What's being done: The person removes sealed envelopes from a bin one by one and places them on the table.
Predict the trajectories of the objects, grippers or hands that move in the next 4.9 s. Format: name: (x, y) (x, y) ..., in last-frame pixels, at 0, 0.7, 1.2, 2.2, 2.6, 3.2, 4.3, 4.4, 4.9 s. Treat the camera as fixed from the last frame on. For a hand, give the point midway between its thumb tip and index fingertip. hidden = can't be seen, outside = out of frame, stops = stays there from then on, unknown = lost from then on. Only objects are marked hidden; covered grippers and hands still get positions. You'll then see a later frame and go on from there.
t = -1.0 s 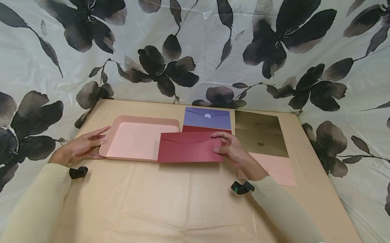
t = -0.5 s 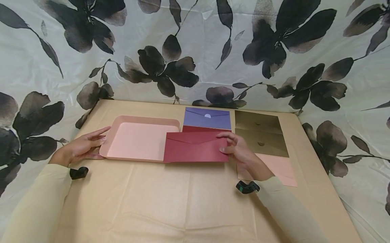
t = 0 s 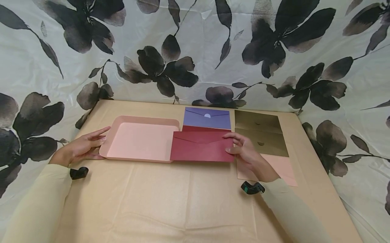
dark red envelope: (202, 146) (205, 147) (205, 147) (204, 153) (205, 155) (207, 157) (206, 162) stops
right hand: (223, 144) (226, 144) (226, 145) (225, 151) (226, 153) (229, 155) (227, 161) stops

